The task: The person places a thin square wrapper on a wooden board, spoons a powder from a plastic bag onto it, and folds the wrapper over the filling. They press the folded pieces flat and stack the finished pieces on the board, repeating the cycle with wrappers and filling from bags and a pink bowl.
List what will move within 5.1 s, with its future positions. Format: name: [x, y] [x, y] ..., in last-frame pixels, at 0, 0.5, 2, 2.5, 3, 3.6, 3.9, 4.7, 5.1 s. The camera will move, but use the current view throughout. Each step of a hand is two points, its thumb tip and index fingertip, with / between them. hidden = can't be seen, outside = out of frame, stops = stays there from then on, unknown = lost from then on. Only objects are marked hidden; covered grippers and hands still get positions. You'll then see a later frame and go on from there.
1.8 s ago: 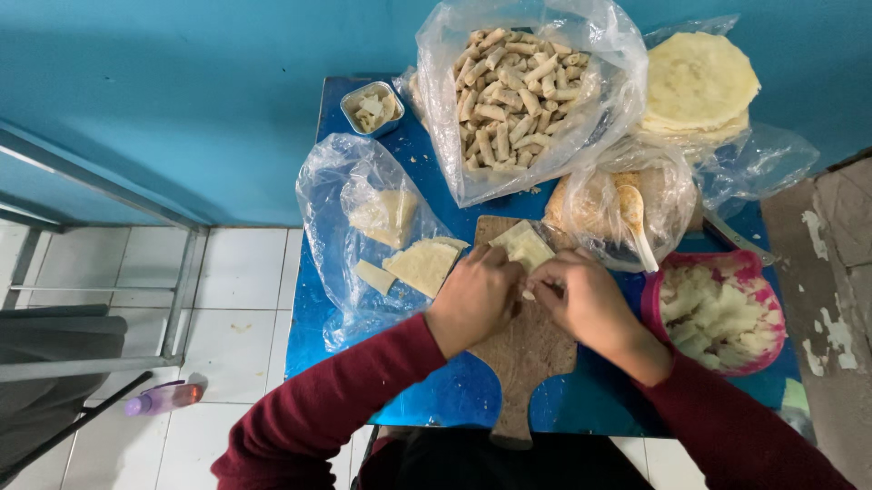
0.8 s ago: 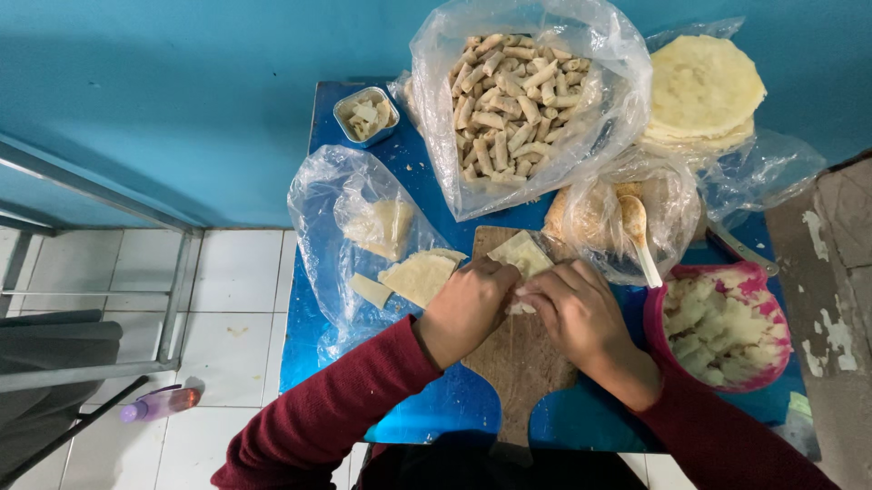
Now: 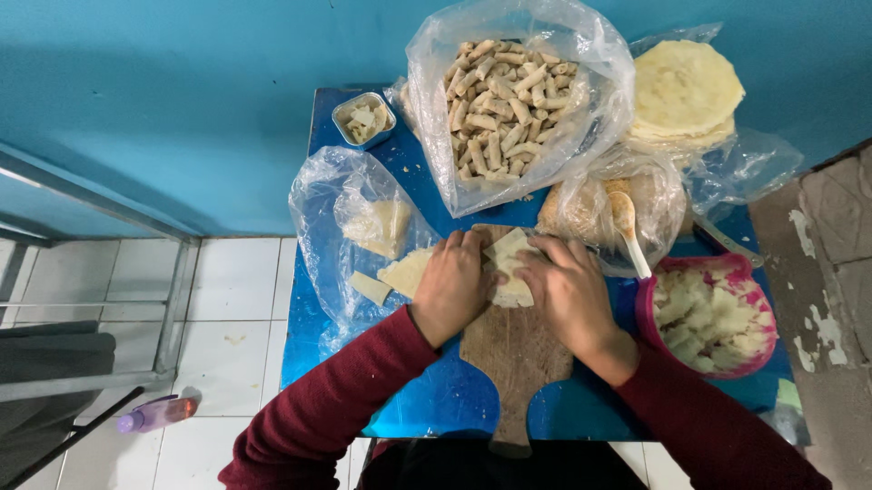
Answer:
white plastic spoon: [628, 231] hidden [631, 194] [654, 224] [543, 327] [565, 314] [647, 212] [623, 218] [623, 218]
thin pale pastry wrapper: [515, 245] [585, 221] hidden hidden hidden hidden hidden hidden hidden
thin pale pastry wrapper: [512, 282] [523, 279] [529, 332] [516, 328] [510, 324] [511, 324] stops
left hand: [502, 277]/[489, 245] [502, 255]/[498, 243] [503, 301]/[502, 282] [487, 325]/[490, 298] [486, 334]/[475, 324] [493, 343]/[486, 325] [486, 346]/[487, 320] [498, 348]/[500, 312] [504, 351]/[508, 304]
right hand: [522, 274]/[520, 256] [579, 212]/[601, 196] [649, 198]/[640, 190] [684, 246]/[679, 235] [582, 355]/[563, 338] [609, 338]/[593, 325] [656, 239]/[653, 220] [539, 343]/[510, 323] [540, 337]/[544, 320]

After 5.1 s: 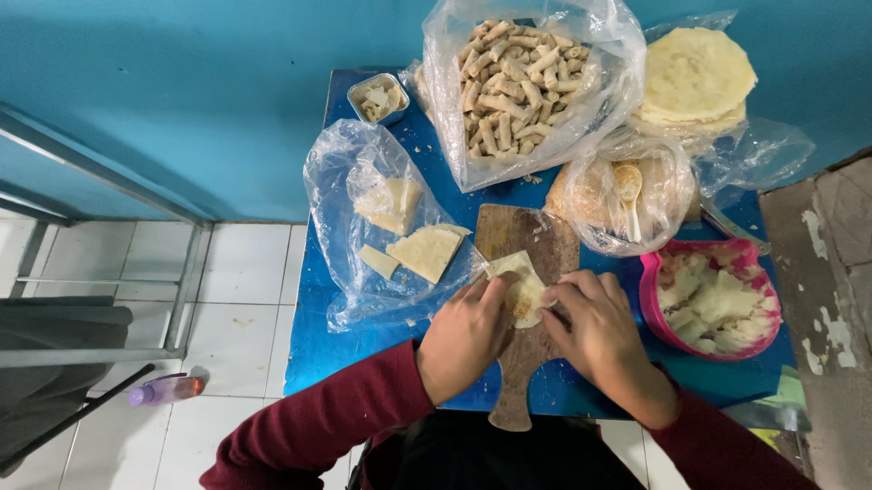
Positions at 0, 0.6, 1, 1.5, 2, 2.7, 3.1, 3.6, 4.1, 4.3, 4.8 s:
thin pale pastry wrapper: [520, 289] [517, 284] [516, 284] [516, 277] [515, 275] [514, 275] [513, 275] [512, 272] [514, 266] [508, 261] [504, 248]
left hand: [508, 323]/[513, 278] [507, 316]/[517, 282] [501, 326]/[514, 306] [512, 320]/[509, 306] [509, 305]/[506, 297] [503, 304]/[504, 292] [503, 310]/[505, 295] [504, 300]/[501, 288] [497, 294]/[495, 273] stops
right hand: [544, 314]/[548, 297] [538, 313]/[541, 298] [538, 323]/[533, 301] [528, 320]/[530, 304] [523, 306]/[534, 299] [520, 300]/[525, 291] [528, 302]/[526, 291] [523, 294]/[522, 282] [525, 295]/[516, 275] [515, 284]/[513, 264] [524, 248]/[514, 232]

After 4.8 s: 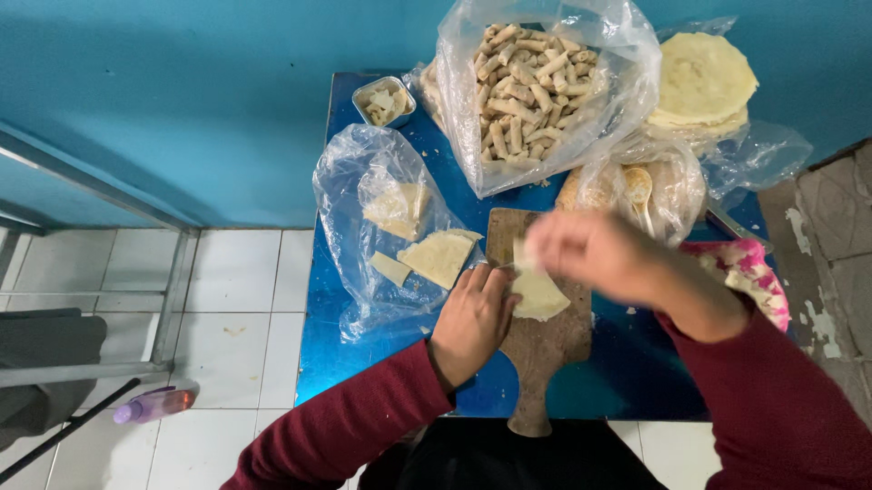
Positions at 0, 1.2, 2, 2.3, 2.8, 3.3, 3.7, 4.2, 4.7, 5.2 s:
white plastic spoon: [640, 199] [670, 190] [690, 188] [619, 254] [562, 304] [657, 205] [654, 212] stops
left hand: [514, 297]/[511, 276] [520, 298]/[504, 287] [523, 300]/[504, 288] [518, 297]/[503, 294] [519, 295]/[505, 289] [529, 307]/[529, 296] [531, 322]/[537, 299] [530, 307]/[534, 283] [518, 321]/[530, 299] [528, 305]/[523, 295]
right hand: [544, 253]/[533, 237] [679, 200]/[682, 182] [733, 191]/[722, 185] [670, 259]/[657, 250] [602, 332]/[586, 313] [674, 244]/[675, 219] [561, 308]/[571, 299] [557, 303]/[555, 292] [550, 320]/[547, 302] [549, 305]/[550, 295]

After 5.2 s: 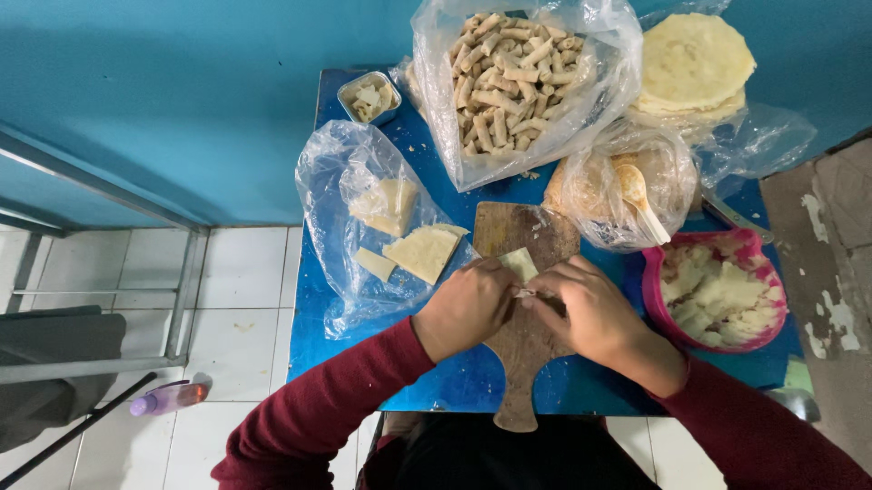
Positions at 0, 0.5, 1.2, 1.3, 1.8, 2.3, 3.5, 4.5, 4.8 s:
left hand: [514, 300]/[509, 290] [511, 286]/[509, 285] [507, 288]/[508, 287] [508, 289]/[508, 287] [513, 290]/[511, 288] [509, 285]/[510, 285] [506, 294]/[509, 284] [502, 290]/[509, 274] [498, 286]/[509, 270]
right hand: [533, 299]/[535, 289] [530, 302]/[533, 288] [524, 306]/[527, 286] [527, 304]/[530, 287] [530, 287]/[530, 281] [523, 300]/[529, 285] [539, 292]/[526, 276] [534, 287]/[528, 272] [539, 280]/[527, 268]

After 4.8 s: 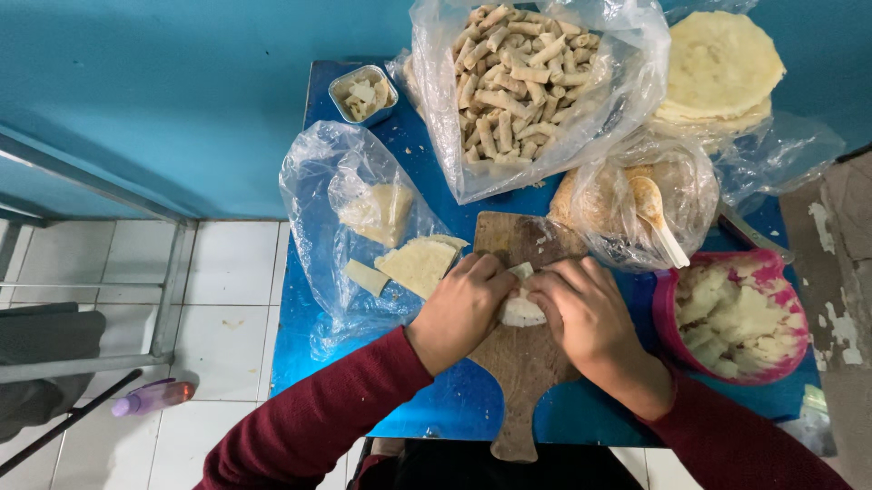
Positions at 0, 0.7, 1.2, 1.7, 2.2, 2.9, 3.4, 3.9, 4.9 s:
thin pale pastry wrapper: [522, 276] [522, 275] [549, 268] [534, 412] [531, 422] [540, 432] [518, 403] hidden hidden
pink bowl of wrapper scraps: [732, 316] [732, 316] [732, 316] [732, 316] [718, 310] [725, 367] [725, 367] [717, 343] [711, 344]
left hand: [498, 304]/[511, 289] [502, 295]/[514, 271] [514, 295]/[514, 268] [549, 429]/[542, 413] [537, 445]/[545, 417] [549, 443]/[553, 418] [523, 412]/[529, 391] [529, 214]/[525, 184] [516, 297]/[496, 275]
right hand: [543, 301]/[530, 287] [543, 306]/[526, 279] [565, 283]/[572, 265] [674, 375]/[703, 349] [664, 344]/[674, 336] [608, 471]/[564, 463] [620, 447]/[578, 433] [662, 381]/[686, 339] [657, 370]/[680, 350]

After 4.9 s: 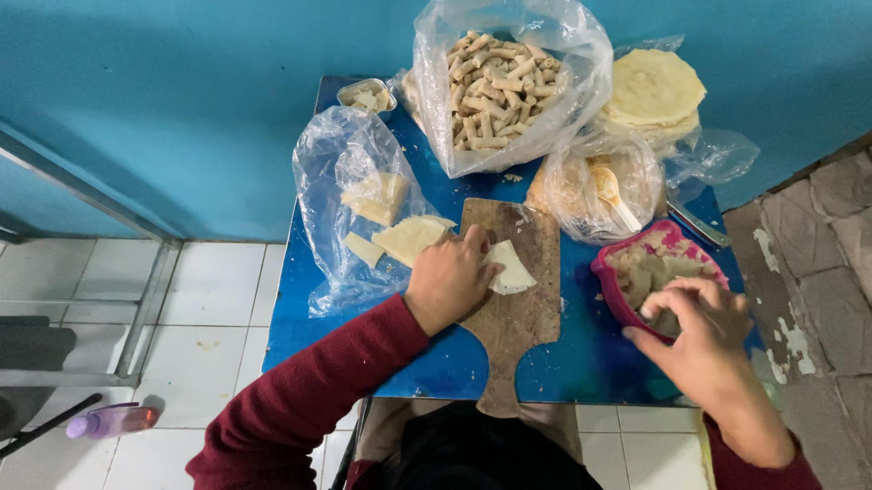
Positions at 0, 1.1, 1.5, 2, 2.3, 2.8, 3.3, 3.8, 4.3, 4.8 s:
white plastic spoon: [614, 199] [614, 199] [618, 198] [628, 172] [624, 176] [636, 198] [531, 265] [620, 206] [606, 184] [606, 184]
left hand: [498, 268]/[481, 249] [484, 260]/[477, 249] [492, 247]/[480, 248] [490, 254]/[481, 247] [494, 250]/[485, 248] [488, 254]/[490, 251] [482, 283]/[474, 255] [487, 275]/[491, 250] [499, 268]/[509, 247] [499, 279]/[509, 254]
right hand: [624, 333]/[642, 310] [558, 277]/[535, 269] [626, 222]/[650, 197] [651, 169]/[643, 163] [661, 175]/[648, 169] [685, 209]/[671, 202] [575, 283]/[561, 268] [652, 237]/[641, 214] [528, 278]/[533, 269] [529, 278]/[530, 259]

